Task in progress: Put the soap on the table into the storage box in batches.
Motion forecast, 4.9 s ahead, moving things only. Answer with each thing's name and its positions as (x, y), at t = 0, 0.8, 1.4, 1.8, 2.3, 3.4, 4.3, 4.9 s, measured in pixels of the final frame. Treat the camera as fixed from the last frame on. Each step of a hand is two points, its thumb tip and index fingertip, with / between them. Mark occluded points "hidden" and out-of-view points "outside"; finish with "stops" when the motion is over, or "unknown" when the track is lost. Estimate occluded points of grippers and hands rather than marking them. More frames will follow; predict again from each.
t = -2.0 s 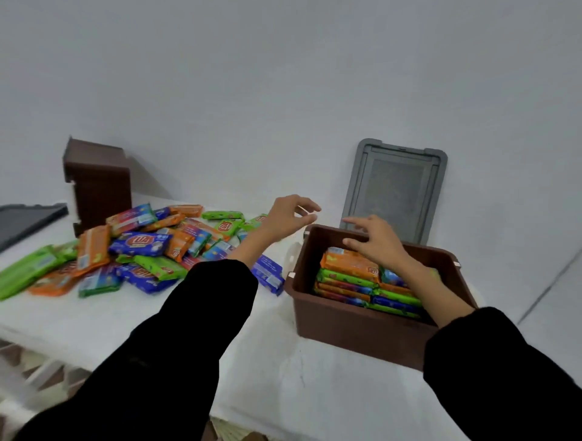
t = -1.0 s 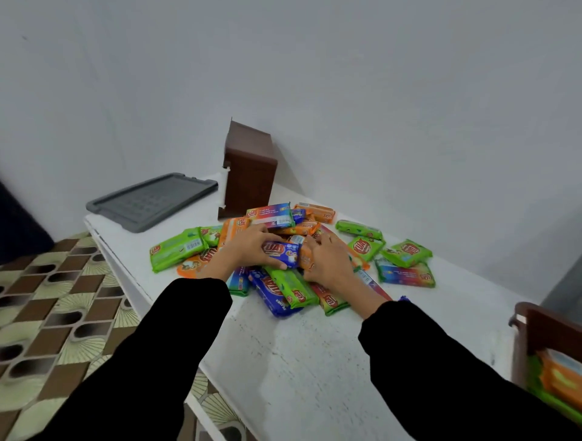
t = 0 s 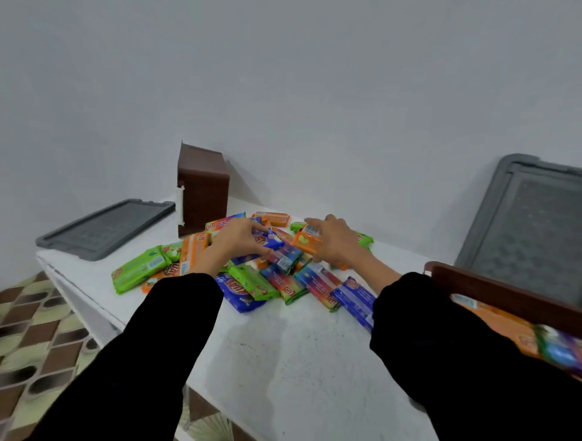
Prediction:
blue soap packet: (264, 240) (529, 315) (491, 399) (484, 399) (462, 381) stops
orange soap packet: (314, 243) outside (573, 430) (565, 428) outside stops
green soap packet: (252, 281) (252, 281) (252, 281) (252, 281) (252, 281) (258, 283) (261, 311) (447, 280)
blue soap packet: (357, 301) (357, 301) (357, 301) (357, 301) (357, 301) (364, 309) (338, 286) (552, 300)
left hand: (275, 253)/(269, 231) (551, 346)/(552, 300) (490, 408)/(520, 380) (490, 387)/(513, 380) (520, 393)/(521, 376) (281, 294)/(253, 266) (277, 317)/(261, 282) (478, 313)/(488, 266)
right hand: (310, 261)/(306, 217) (581, 378)/(550, 305) outside/(528, 375) (553, 436)/(509, 379) (546, 403)/(519, 368) (356, 328)/(332, 275) (337, 307)/(315, 262) (553, 337)/(501, 255)

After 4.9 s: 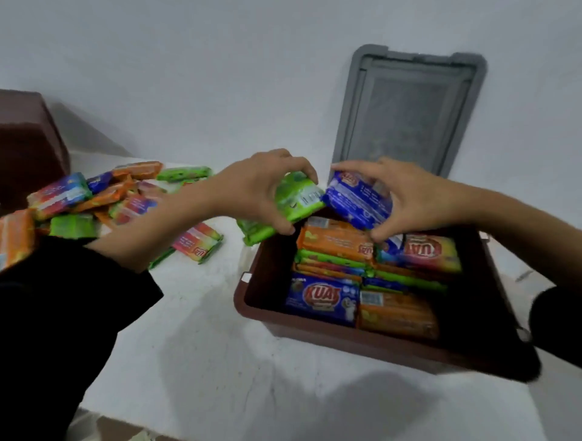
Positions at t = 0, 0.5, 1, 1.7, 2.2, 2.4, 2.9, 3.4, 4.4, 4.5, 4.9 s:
green soap packet: (284, 207) (333, 302) (335, 300) (332, 294) (332, 294) (332, 294) (332, 294) (332, 294) hidden hidden hidden
blue soap packet: (364, 207) (402, 309) (394, 304) (393, 307) (393, 307) (393, 307) (393, 307) (393, 307) hidden hidden hidden
blue soap packet: (83, 273) (83, 273) (83, 273) (83, 273) (103, 282) (107, 285) (105, 290) (192, 192) (338, 297) (339, 296) (327, 288)
rainbow soap packet: (196, 240) (196, 240) (196, 240) (196, 240) (182, 239) (184, 240) (180, 226) (269, 171) (399, 306) (399, 303) (407, 308)
left hand: (300, 238)/(318, 183) (323, 309)/(372, 282) (327, 310)/(355, 278) (136, 200)/(136, 189) (126, 264)/(81, 251) (132, 281)/(118, 248) (127, 277)/(124, 252) (218, 202)/(233, 163) (334, 306)/(371, 275) (334, 307)/(371, 276) (282, 205)/(292, 189)
right hand: (363, 245)/(328, 168) (403, 328)/(366, 266) (399, 318)/(363, 275) (210, 197)/(192, 177) (174, 254)/(155, 215) (182, 255)/(157, 217) (177, 243)/(154, 204) (264, 192)/(231, 134) (388, 320)/(363, 271) (388, 319)/(365, 268) (323, 229)/(303, 193)

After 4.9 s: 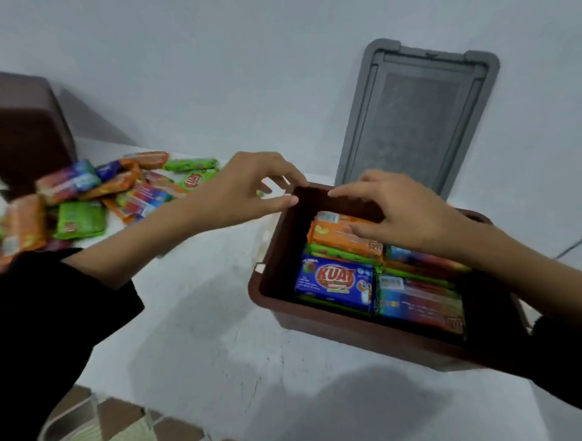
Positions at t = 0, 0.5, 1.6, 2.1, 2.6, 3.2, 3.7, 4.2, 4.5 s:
rainbow soap packet: (19, 265) (19, 265) (68, 275) (97, 272) (218, 197) (347, 285) (349, 287) (338, 280) (338, 280)
rainbow soap packet: (155, 235) (155, 235) (173, 264) (190, 243) (318, 185) (416, 301) (415, 301) (422, 297) (422, 297)
left hand: (298, 198)/(308, 183) (64, 237)/(50, 218) (101, 288)/(89, 256) (119, 268)/(105, 235) (232, 213)/(248, 162) (349, 302)/(390, 269) (354, 298)/(387, 265) (344, 255)/(361, 235) (201, 181)/(204, 160)
right hand: (338, 224)/(319, 188) (161, 213)/(141, 190) (159, 281)/(143, 247) (164, 259)/(146, 229) (306, 202)/(267, 159) (419, 322)/(375, 275) (405, 319)/(371, 274) (366, 263)/(346, 236) (245, 188)/(226, 163)

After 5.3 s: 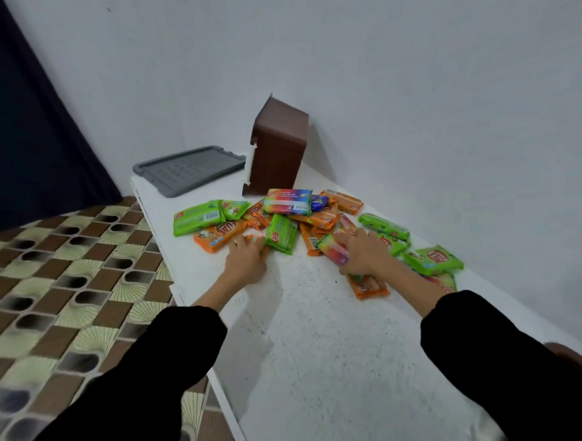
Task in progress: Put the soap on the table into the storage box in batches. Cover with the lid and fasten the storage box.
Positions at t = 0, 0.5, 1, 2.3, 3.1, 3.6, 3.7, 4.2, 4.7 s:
orange soap packet: (256, 246) (282, 274) (495, 324) outside outside outside outside outside hidden
rainbow soap packet: (336, 249) (370, 266) outside outside outside outside outside outside hidden
left hand: (264, 251)/(260, 239) (291, 285)/(296, 250) (488, 349)/(566, 318) outside outside outside outside outside outside
right hand: (338, 268)/(335, 232) (362, 280)/(356, 236) outside/(578, 280) outside outside outside outside outside outside

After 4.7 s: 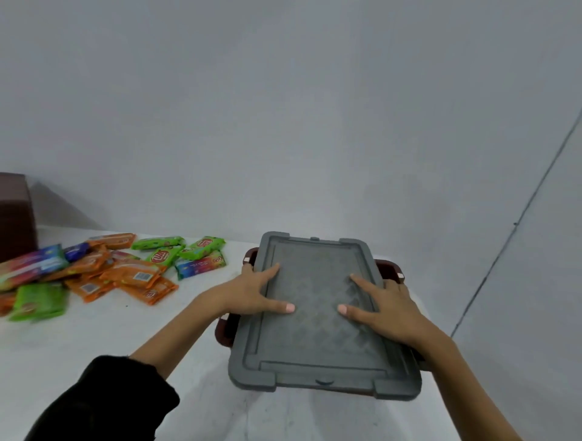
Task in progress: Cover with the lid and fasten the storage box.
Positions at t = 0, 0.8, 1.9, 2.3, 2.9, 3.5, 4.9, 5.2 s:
gray plastic lid: (318, 309) (327, 312) (326, 302) (325, 302) (329, 303) (324, 303) (327, 274) (325, 245)
brown storage box: (318, 327) (318, 327) (318, 327) (318, 327) (318, 327) (318, 327) (322, 319) (322, 287)
left hand: (294, 306)/(279, 260) (321, 263)/(319, 246) (283, 298)/(270, 266) (276, 288)/(256, 254) (302, 288)/(267, 255) (281, 283)/(265, 251) (320, 268)/(312, 260) (319, 244)/(312, 247)
right hand: (338, 306)/(349, 271) (369, 324)/(380, 297) (366, 280)/(374, 258) (377, 293)/(394, 267) (352, 297)/(370, 273) (347, 302)/(355, 275) (356, 256)/(353, 257) (352, 235)/(350, 242)

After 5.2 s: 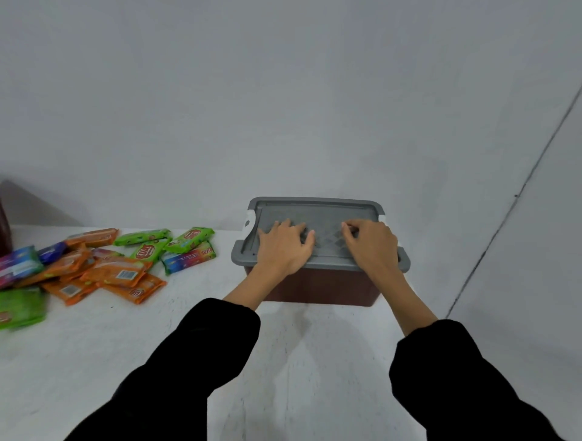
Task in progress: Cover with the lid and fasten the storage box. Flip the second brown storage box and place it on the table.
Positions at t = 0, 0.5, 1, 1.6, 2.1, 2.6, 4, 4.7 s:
gray plastic lid: (318, 232) (317, 214) (315, 212) (323, 209) stops
brown storage box: (318, 275) (317, 253) (315, 251) (329, 243) stops
brown storage box: (4, 232) (4, 232) (4, 232) (4, 232) (4, 232) outside (98, 218) (241, 306)
left hand: (312, 231)/(305, 234) (308, 212)/(303, 206) (305, 218)/(299, 208) (215, 298)/(222, 271) outside outside outside (193, 267)/(196, 234)
right hand: (347, 219)/(346, 226) (334, 205)/(335, 206) (338, 221)/(337, 215) (261, 286)/(271, 262) outside outside outside/(20, 163) (216, 284)/(230, 263)

